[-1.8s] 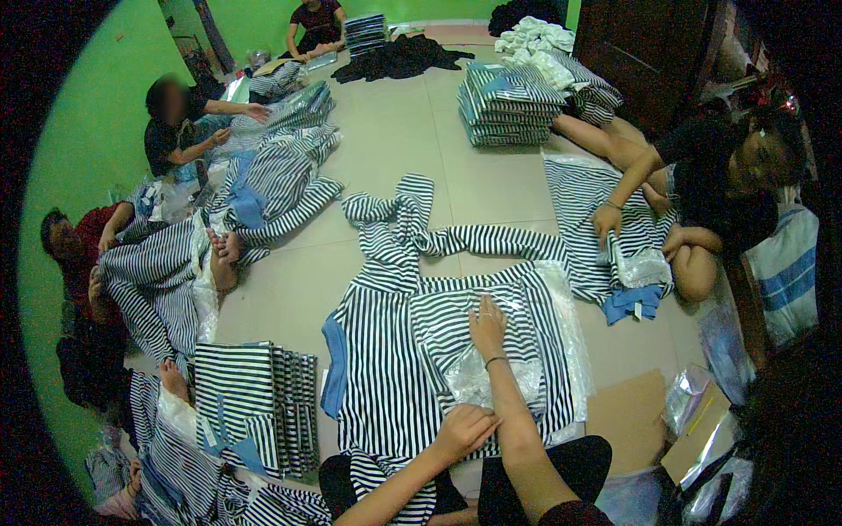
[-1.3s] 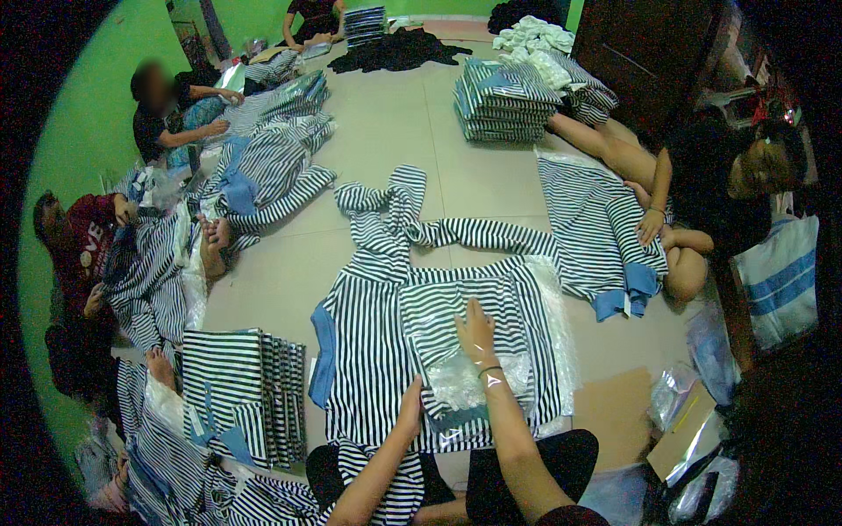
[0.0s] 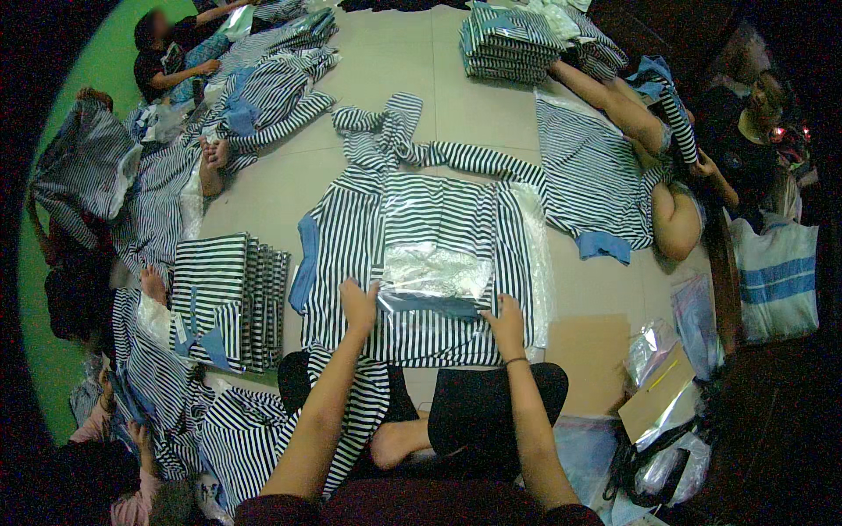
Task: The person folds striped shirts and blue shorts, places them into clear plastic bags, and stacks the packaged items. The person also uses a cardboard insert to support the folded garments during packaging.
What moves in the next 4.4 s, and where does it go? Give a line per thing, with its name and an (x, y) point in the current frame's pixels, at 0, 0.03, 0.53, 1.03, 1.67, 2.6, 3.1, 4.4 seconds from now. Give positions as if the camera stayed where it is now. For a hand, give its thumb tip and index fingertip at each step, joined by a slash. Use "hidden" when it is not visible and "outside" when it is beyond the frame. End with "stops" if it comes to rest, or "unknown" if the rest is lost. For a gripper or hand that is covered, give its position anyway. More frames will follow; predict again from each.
left hand: (375, 283)/(362, 284) (375, 285)/(361, 286) (416, 323)/(419, 300) (408, 319)/(412, 307) (404, 324)/(402, 310) (418, 325)/(415, 312) (438, 359)/(432, 331) (367, 287)/(370, 291)
right hand: (485, 311)/(498, 300) (487, 312)/(500, 302) (459, 333)/(457, 317) (462, 327)/(459, 307) (473, 331)/(467, 315) (440, 307)/(436, 284) (440, 304)/(436, 284) (504, 301)/(499, 312)

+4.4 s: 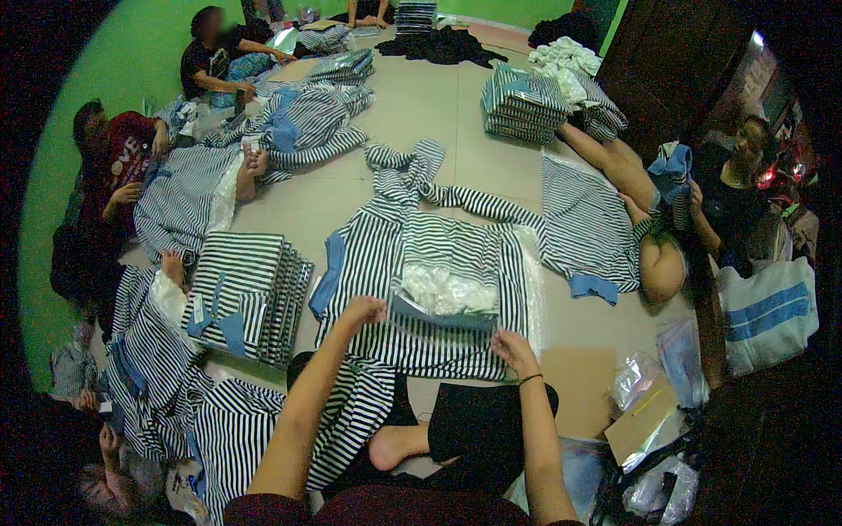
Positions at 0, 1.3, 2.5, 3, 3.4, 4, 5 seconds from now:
folded striped shirt in clear plastic bag: (449, 272) (445, 259) (416, 288) stops
left hand: (382, 303)/(384, 307) (376, 157)/(379, 155) (464, 286)/(455, 267) (399, 304)/(389, 283) (383, 322)/(375, 322) (380, 317)/(380, 319) (455, 357)/(452, 352)
right hand: (502, 327)/(497, 336) (557, 211)/(552, 212) (493, 348)/(489, 354) (478, 344)/(474, 334) (479, 314)/(484, 294) (493, 314)/(488, 306) (451, 321)/(448, 304)

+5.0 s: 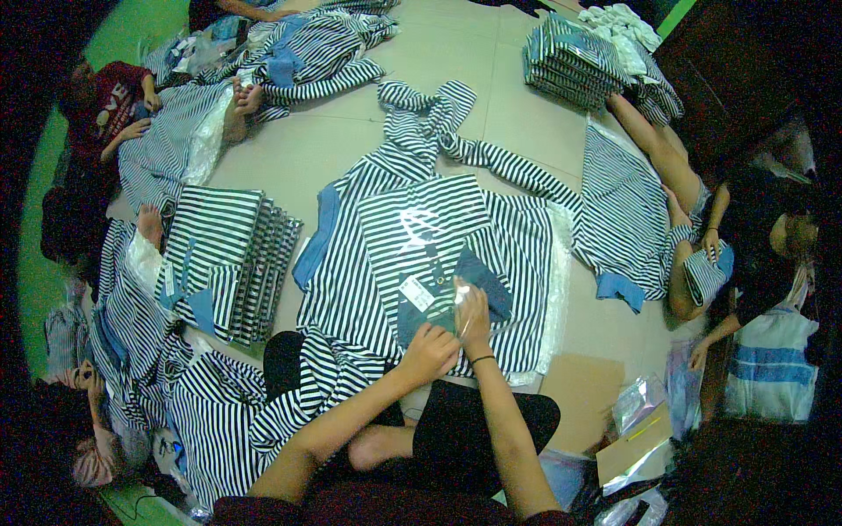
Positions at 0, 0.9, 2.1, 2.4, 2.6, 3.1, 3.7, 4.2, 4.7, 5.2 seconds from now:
folded striped shirt in clear plastic bag: (429, 260) (432, 268) (438, 272) (437, 267) (436, 262) (434, 256) (434, 258) (465, 220) (337, 244) (436, 247)
left hand: (456, 353)/(454, 347) (410, 328)/(385, 307) (395, 310)/(385, 303) (379, 290)/(372, 285) (377, 297)/(376, 301) (406, 339)/(401, 312) (364, 310)/(361, 316) (328, 183)/(335, 187) (408, 47)/(405, 60) (444, 320)/(437, 305)
right hand: (458, 304)/(457, 284) (462, 320)/(445, 299) (485, 369)/(487, 352) (505, 328)/(510, 319) (496, 324)/(500, 322) (471, 346)/(474, 341) (491, 329)/(492, 327) (590, 257)/(584, 256) (507, 348)/(499, 347) (454, 348)/(450, 346)

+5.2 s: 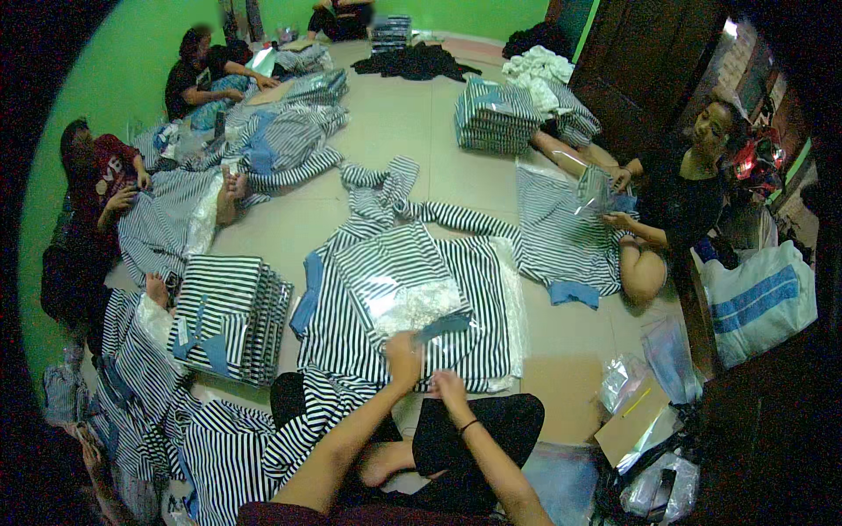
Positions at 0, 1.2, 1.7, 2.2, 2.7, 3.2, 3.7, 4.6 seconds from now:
folded striped shirt in clear plastic bag: (404, 289) (399, 289) (400, 288) (400, 289) (400, 289) (399, 287) (422, 285) (422, 287)
left hand: (421, 348)/(413, 337) (400, 352)/(400, 339) (400, 341)/(396, 336) (415, 384)/(407, 359) (413, 384)/(407, 361) (354, 330)/(346, 329) (370, 316)/(361, 315) (362, 343)/(364, 348)
right hand: (436, 374)/(433, 374) (417, 367)/(418, 347) (405, 342)/(401, 319) (408, 337)/(391, 318) (403, 333)/(388, 314) (448, 344)/(453, 347) (471, 331)/(477, 330) (368, 349)/(369, 348)

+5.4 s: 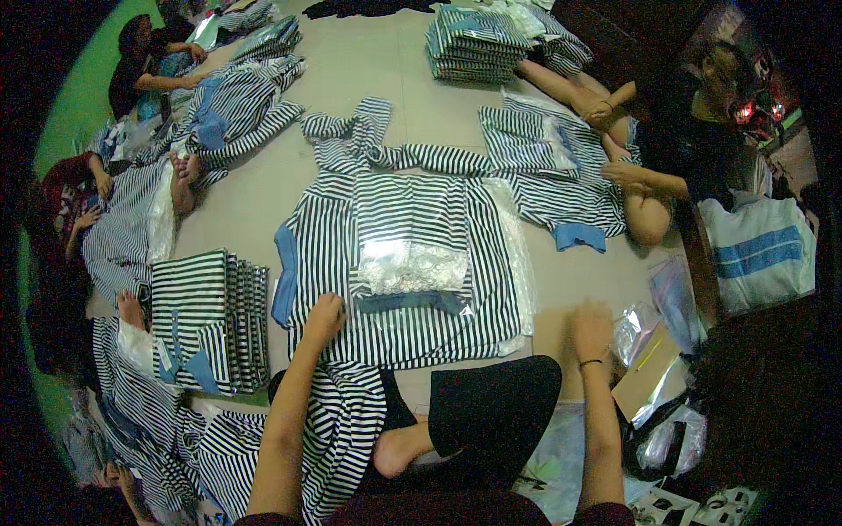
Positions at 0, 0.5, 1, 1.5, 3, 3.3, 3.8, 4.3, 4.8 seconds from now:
folded striped shirt in clear plastic bag: (410, 245) (411, 246) (414, 256) (413, 256) (405, 234) (400, 280) (410, 289) (414, 291) (376, 291)
left hand: (341, 312)/(338, 303) (343, 320)/(350, 313) (350, 300)/(348, 306) (354, 296)/(347, 297) (339, 231)/(293, 200) (365, 240)/(344, 218) (405, 295)/(396, 269) (386, 288)/(366, 273) (311, 295)/(290, 280)
right hand: (583, 318)/(586, 313) (475, 315)/(472, 311) (478, 298)/(482, 302) (473, 293)/(482, 289) (482, 234)/(494, 217) (433, 245)/(442, 220) (410, 297)/(420, 270) (440, 291)/(450, 268) (439, 299)/(446, 281)

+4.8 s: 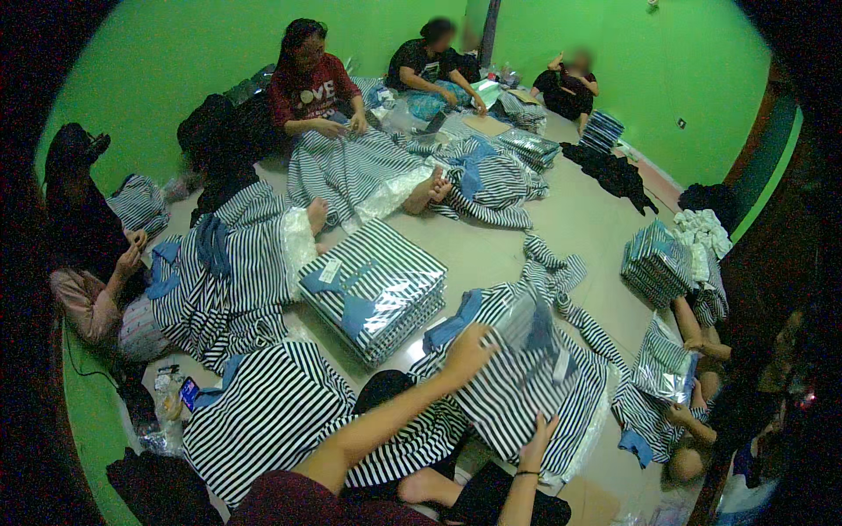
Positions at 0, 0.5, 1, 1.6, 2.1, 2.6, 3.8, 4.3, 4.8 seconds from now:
folded striped shirt in clear plastic bag: (517, 377) (377, 286) (371, 282) stops
brown cardboard insert sheet: (592, 506) (592, 506) (592, 506) (592, 506) (592, 506) (592, 506) outside (533, 439) (493, 367)
left hand: (492, 344)/(484, 325) (336, 268)/(325, 247) (371, 270)/(371, 246) (366, 266)/(371, 243) (441, 413)/(452, 401) (448, 435)/(452, 424) outside/(577, 514) (505, 448)/(505, 419) (448, 338)/(437, 330)
right hand: (540, 414)/(548, 408) (396, 316)/(416, 311) (370, 293)/(377, 267) (386, 299)/(396, 277) (539, 464)/(542, 457) (557, 481)/(557, 483) (596, 513)/(601, 511) (549, 424)/(572, 415) (528, 393)/(537, 389)

